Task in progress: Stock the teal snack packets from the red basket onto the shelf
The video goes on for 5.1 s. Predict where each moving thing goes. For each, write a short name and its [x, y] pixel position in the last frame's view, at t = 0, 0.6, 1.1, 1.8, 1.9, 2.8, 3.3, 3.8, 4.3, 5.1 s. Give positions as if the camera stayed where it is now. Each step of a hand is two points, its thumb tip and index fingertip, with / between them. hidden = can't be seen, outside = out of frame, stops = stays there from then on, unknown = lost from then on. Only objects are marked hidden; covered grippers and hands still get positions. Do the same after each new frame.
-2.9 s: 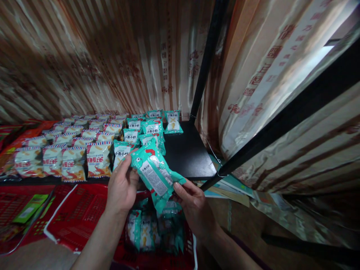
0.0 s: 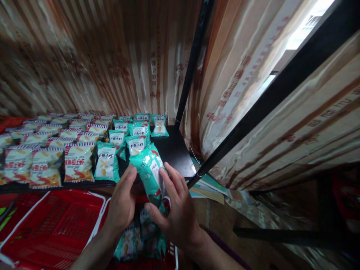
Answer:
teal snack packet: [150, 173] [156, 168] [165, 165] [172, 158] [172, 158] [163, 128] [162, 129] [162, 130] [162, 131] [160, 134]
left hand: [135, 166]/[140, 162] [138, 173]/[141, 162] unknown
right hand: [148, 203]/[159, 170] [150, 200]/[163, 167] [166, 181]/[169, 161] [177, 165]/[179, 158] [177, 165]/[179, 157] [168, 134]/[168, 129] [167, 136]/[167, 131] [166, 138]/[167, 133] [166, 140]/[167, 134] [169, 162]/[167, 152]

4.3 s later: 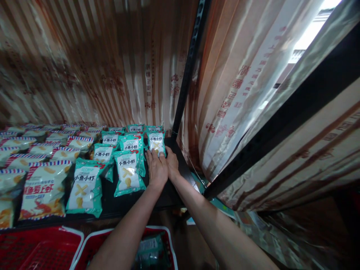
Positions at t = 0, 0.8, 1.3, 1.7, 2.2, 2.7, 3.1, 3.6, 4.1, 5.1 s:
teal snack packet: hidden hidden outside [148, 261] [146, 260] outside [139, 258] [155, 262] [156, 258] [115, 216]
left hand: [161, 155]/[155, 150] [158, 207]/[165, 195] outside [146, 269]/[150, 240] [144, 269]/[144, 246] outside/[155, 262] [135, 253]/[145, 217] [155, 262]/[161, 221] [149, 255]/[155, 219] [87, 206]/[98, 201]
right hand: [162, 155]/[163, 147] [167, 185]/[163, 171] outside [157, 252]/[151, 248] [161, 237]/[159, 232] [159, 242]/[152, 229] [162, 221]/[155, 209] [165, 221]/[164, 222] [167, 205]/[165, 219] [139, 230]/[145, 207]

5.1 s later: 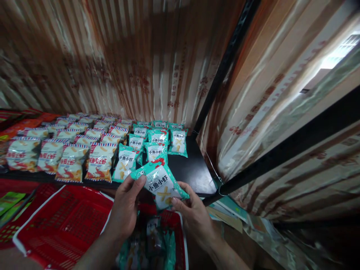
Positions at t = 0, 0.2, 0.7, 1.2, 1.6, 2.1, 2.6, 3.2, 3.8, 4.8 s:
teal snack packet: [160, 185] [161, 190] [150, 189] [149, 193] [147, 197] [146, 199] [143, 204] [145, 203] [145, 202] [175, 192]
left hand: [146, 174]/[147, 174] [142, 175]/[144, 171] [133, 172]/[131, 175] [131, 172]/[129, 176] [130, 171]/[127, 174] [130, 172]/[128, 175] [129, 173]/[125, 176] [130, 173]/[125, 177] [130, 172]/[125, 176] [142, 178]/[138, 179]
right hand: [172, 200]/[173, 187] [172, 202]/[172, 188] [169, 199]/[169, 191] [165, 206]/[167, 211] [166, 213]/[161, 204] [166, 218]/[159, 202] [165, 226]/[158, 213] [165, 225]/[160, 213] [169, 216]/[168, 217] [195, 208]/[192, 212]

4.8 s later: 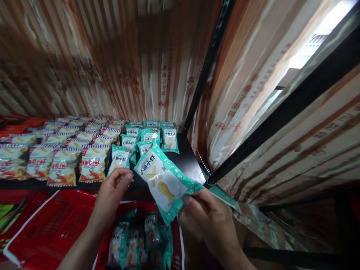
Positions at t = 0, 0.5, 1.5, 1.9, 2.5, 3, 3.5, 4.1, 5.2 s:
teal snack packet: [163, 182] [155, 181] [142, 185] [144, 186] [142, 186] [145, 187] [143, 196] [146, 195] [157, 182]
left hand: [134, 174]/[130, 175] [138, 180]/[136, 176] [138, 179]/[140, 171] [138, 181]/[140, 172] [126, 168]/[128, 169] [127, 171]/[124, 177] [130, 172]/[130, 179] [131, 172]/[131, 178] [135, 174]/[132, 183]
right hand: [181, 195]/[179, 199] [176, 209]/[167, 204] [163, 215]/[160, 208] [156, 202]/[154, 195] [160, 195]/[161, 190] [165, 189]/[164, 185] [164, 192]/[165, 189] [172, 189]/[173, 189] [182, 181]/[188, 166]

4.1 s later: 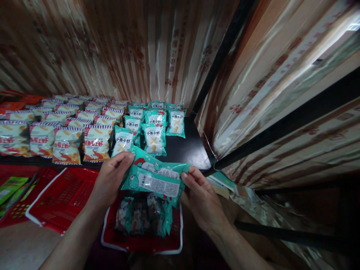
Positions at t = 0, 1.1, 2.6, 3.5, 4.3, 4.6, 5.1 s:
teal snack packet: [155, 178] [166, 166] [179, 165] [166, 168] [190, 147] [188, 128] [181, 127]
left hand: [139, 155]/[138, 161] [142, 157]/[139, 165] [154, 165]/[153, 161] [159, 161]/[157, 154] [184, 162]/[178, 149] [187, 141]/[180, 132] [182, 137]/[177, 128]
right hand: [183, 174]/[183, 174] [193, 167]/[199, 151] [188, 172]/[181, 157] [178, 178]/[174, 161] [193, 153]/[193, 145] [189, 137]/[191, 129] [183, 138]/[183, 130]

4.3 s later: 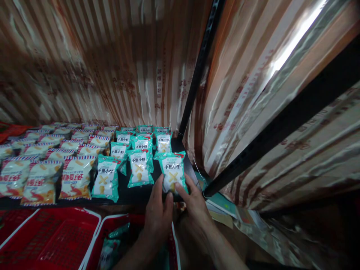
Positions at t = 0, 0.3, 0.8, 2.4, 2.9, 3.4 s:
teal snack packet: [173, 174] [170, 153] [165, 152] [164, 159] [164, 159] [166, 154]
left hand: [167, 192]/[162, 177] [170, 167]/[164, 157] [166, 162]/[161, 153] [155, 252]/[162, 246] [137, 243]/[145, 231] [166, 164]/[158, 155]
right hand: [175, 181]/[178, 170] [173, 162]/[176, 153] [169, 162]/[169, 153] [175, 209]/[173, 192] [167, 224]/[165, 208] [177, 148]/[180, 144]

